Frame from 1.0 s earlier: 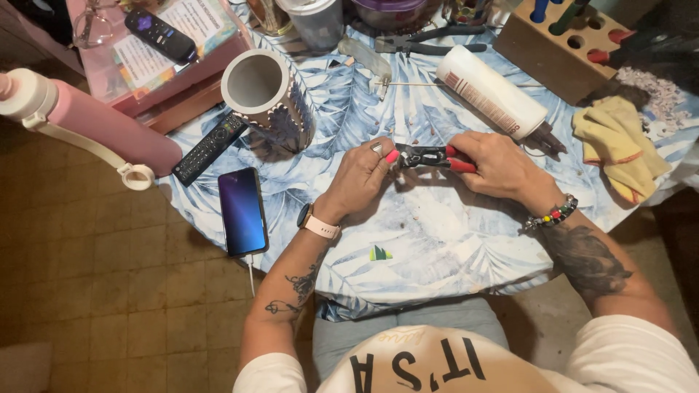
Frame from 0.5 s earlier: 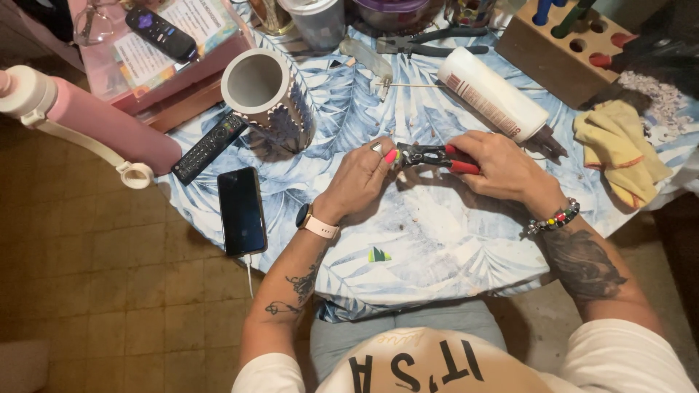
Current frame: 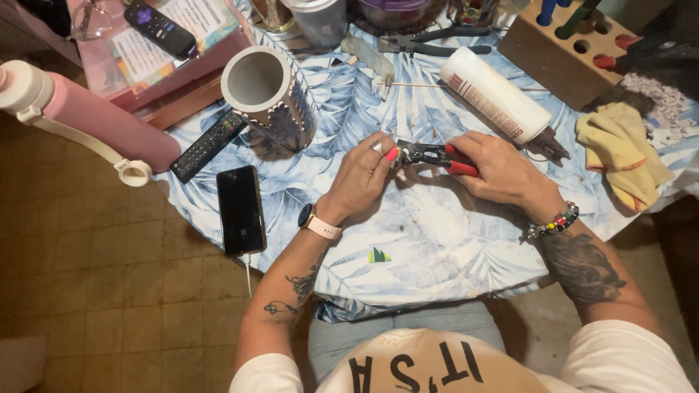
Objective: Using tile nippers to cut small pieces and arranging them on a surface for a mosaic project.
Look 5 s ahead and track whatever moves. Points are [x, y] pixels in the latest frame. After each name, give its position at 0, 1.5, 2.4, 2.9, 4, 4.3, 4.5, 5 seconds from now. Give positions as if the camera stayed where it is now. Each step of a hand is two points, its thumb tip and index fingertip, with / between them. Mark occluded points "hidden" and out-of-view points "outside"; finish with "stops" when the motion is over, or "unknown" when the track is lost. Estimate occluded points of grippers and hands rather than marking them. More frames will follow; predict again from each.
right hand: [457, 179]/[447, 148] [455, 181]/[443, 152] [455, 180]/[444, 158] [455, 177]/[445, 159] [455, 181]/[443, 157] [456, 181]/[450, 163] [453, 180]/[444, 158] [454, 184]/[443, 156]

